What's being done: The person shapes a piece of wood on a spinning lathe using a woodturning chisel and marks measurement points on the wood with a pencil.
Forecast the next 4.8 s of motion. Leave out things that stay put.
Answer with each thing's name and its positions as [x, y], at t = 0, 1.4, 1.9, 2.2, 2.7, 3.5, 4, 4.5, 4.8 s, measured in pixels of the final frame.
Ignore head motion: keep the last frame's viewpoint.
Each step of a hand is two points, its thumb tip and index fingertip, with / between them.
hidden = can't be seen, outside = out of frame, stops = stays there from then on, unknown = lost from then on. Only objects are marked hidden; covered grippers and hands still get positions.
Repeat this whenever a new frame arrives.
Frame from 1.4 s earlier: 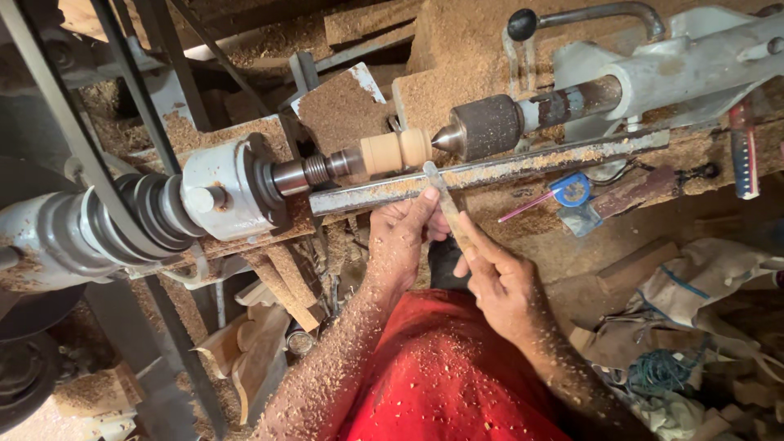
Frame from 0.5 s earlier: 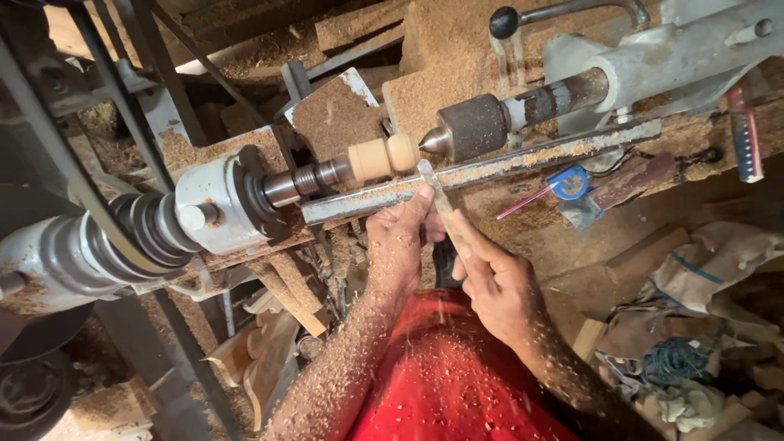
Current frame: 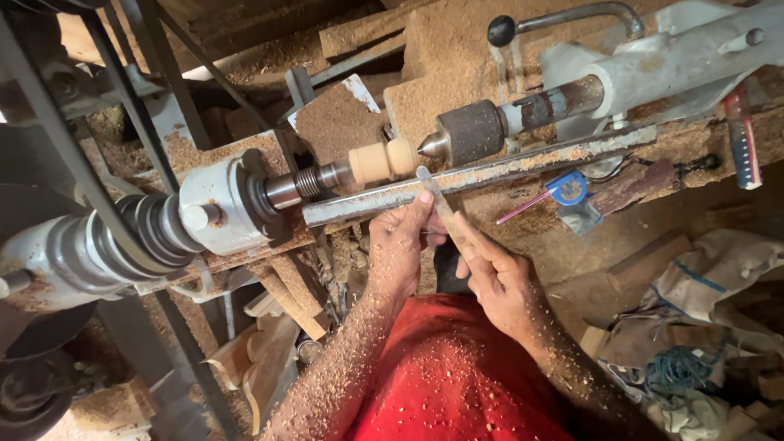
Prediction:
flat metal woodturning chisel: [447, 218] [427, 218] [428, 215] [428, 216] [425, 217] [393, 210] [378, 204] stops
left hand: [424, 197]/[439, 214] [437, 253]/[447, 258] [441, 253]/[452, 257] [441, 253]/[451, 254] [429, 257]/[440, 258] [376, 243]/[383, 258] [358, 228]/[363, 245] [346, 219]/[352, 239] [355, 227]/[363, 245]
right hand: [467, 252]/[460, 215] [424, 205]/[426, 171] [430, 202]/[427, 175] [430, 202]/[425, 175] [427, 206]/[430, 178] [410, 210]/[418, 177] [401, 206]/[412, 173] stops

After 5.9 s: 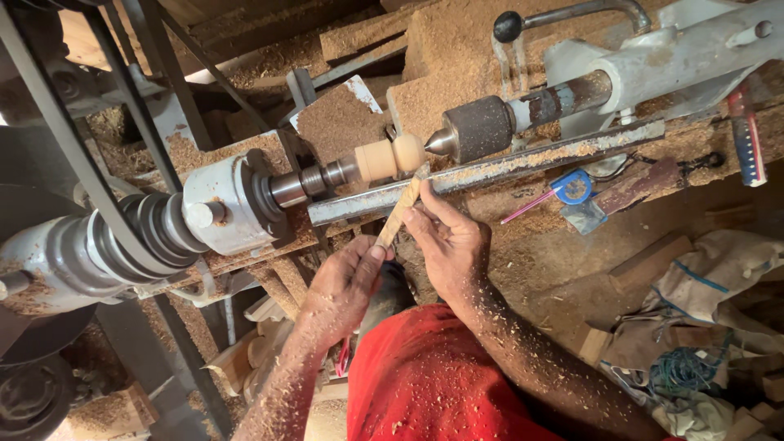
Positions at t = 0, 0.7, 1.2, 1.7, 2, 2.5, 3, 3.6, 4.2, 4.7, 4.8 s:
flat metal woodturning chisel: [397, 217] [381, 211] [390, 216] [488, 217] [449, 233] [446, 227] [466, 218] [472, 199] [455, 219] [444, 223] [444, 223]
left hand: [380, 247]/[389, 263] [357, 234]/[365, 251] [371, 243]/[380, 260] [442, 255]/[443, 242] [428, 206]/[439, 210] [419, 199]/[441, 218] [430, 198]/[453, 210] [431, 194]/[455, 206] [424, 198]/[441, 209] [423, 196]/[436, 216] [423, 197]/[435, 215]
right hand: [411, 217]/[417, 183] [407, 220]/[414, 183] [414, 219]/[422, 184] [480, 238]/[469, 232] [460, 250]/[450, 213] [455, 252]/[445, 216] [487, 235]/[466, 209] [499, 208]/[470, 188] [474, 239]/[458, 209] [456, 254]/[449, 219] [455, 254]/[449, 219]

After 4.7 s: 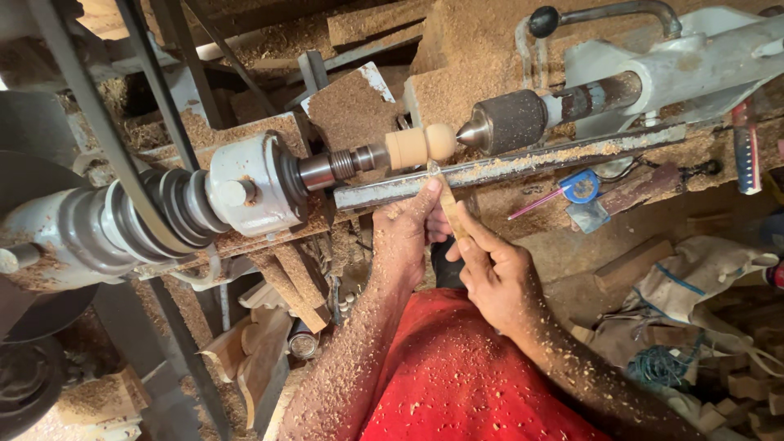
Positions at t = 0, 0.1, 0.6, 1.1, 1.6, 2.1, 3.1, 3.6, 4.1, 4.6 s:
flat metal woodturning chisel: [452, 213] [452, 213] [469, 199] [471, 190] [446, 214] [447, 216] [458, 209] [459, 209] [425, 213] [431, 210]
left hand: [433, 184]/[444, 205] [433, 185]/[443, 205] [434, 182]/[450, 200] [432, 182]/[451, 199] [422, 187]/[438, 207] [423, 187]/[438, 208] [424, 185]/[438, 197] [427, 190]/[443, 199] [407, 182]/[416, 195] [411, 176]/[420, 185]
right hand: [462, 245]/[458, 210] [462, 246]/[458, 210] [493, 216]/[472, 191] [496, 201]/[470, 179] [459, 246]/[452, 210] [460, 244]/[451, 210] [477, 229]/[459, 199] [482, 228]/[462, 197] [442, 256]/[437, 218] [446, 247]/[439, 211]

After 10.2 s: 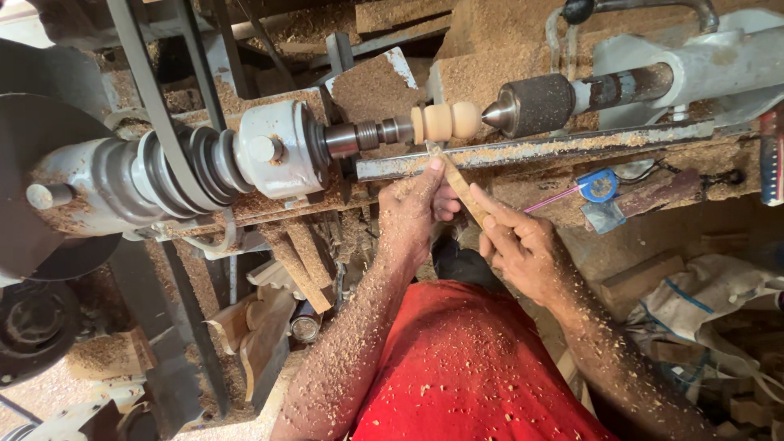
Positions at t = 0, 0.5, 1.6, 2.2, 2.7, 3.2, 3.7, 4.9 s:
flat metal woodturning chisel: [464, 194] [460, 200] [476, 194] [470, 184] [467, 178] stops
left hand: [435, 165]/[451, 181] [440, 168]/[450, 191] [456, 156]/[467, 177] [457, 147]/[466, 175] [461, 145]/[467, 173] [459, 144]/[463, 168] [461, 144]/[464, 165] [466, 176]/[461, 192]
right hand: [487, 226]/[475, 192] [471, 244]/[468, 204] [488, 232]/[486, 197] [477, 227]/[478, 195] [468, 227]/[472, 194] [462, 224]/[470, 191] [463, 224]/[472, 189] [430, 239]/[456, 194]

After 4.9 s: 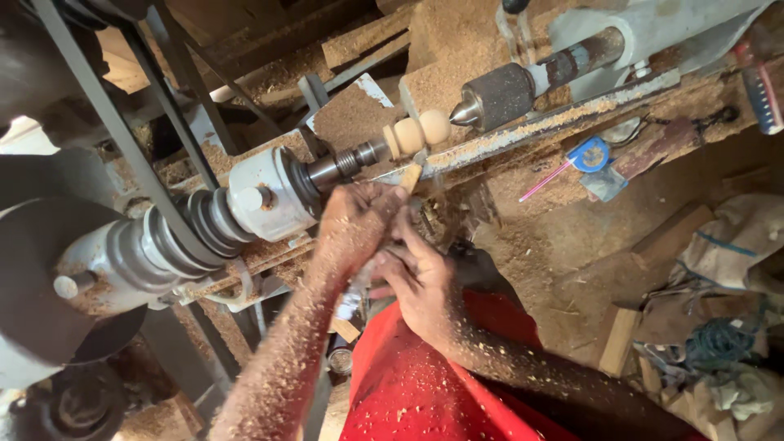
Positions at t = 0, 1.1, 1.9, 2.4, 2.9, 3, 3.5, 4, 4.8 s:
flat metal woodturning chisel: [402, 196] [451, 210] [434, 213] [415, 210] [453, 208] [453, 207] [442, 210] [430, 211] [417, 213]
left hand: [401, 193]/[403, 208] [462, 233]/[468, 228] [433, 236]/[439, 231] [407, 229]/[415, 229] [465, 242]/[464, 222] [467, 238]/[469, 220] [447, 241]/[445, 225] [427, 240]/[437, 235] [410, 237]/[421, 230]
right hand: [385, 262]/[400, 211] [448, 188]/[442, 171] [446, 198]/[440, 174] [441, 201]/[436, 172] [458, 210]/[453, 172] [457, 207]/[450, 175] [448, 207]/[444, 180] [439, 210]/[434, 181] [438, 217]/[435, 180]

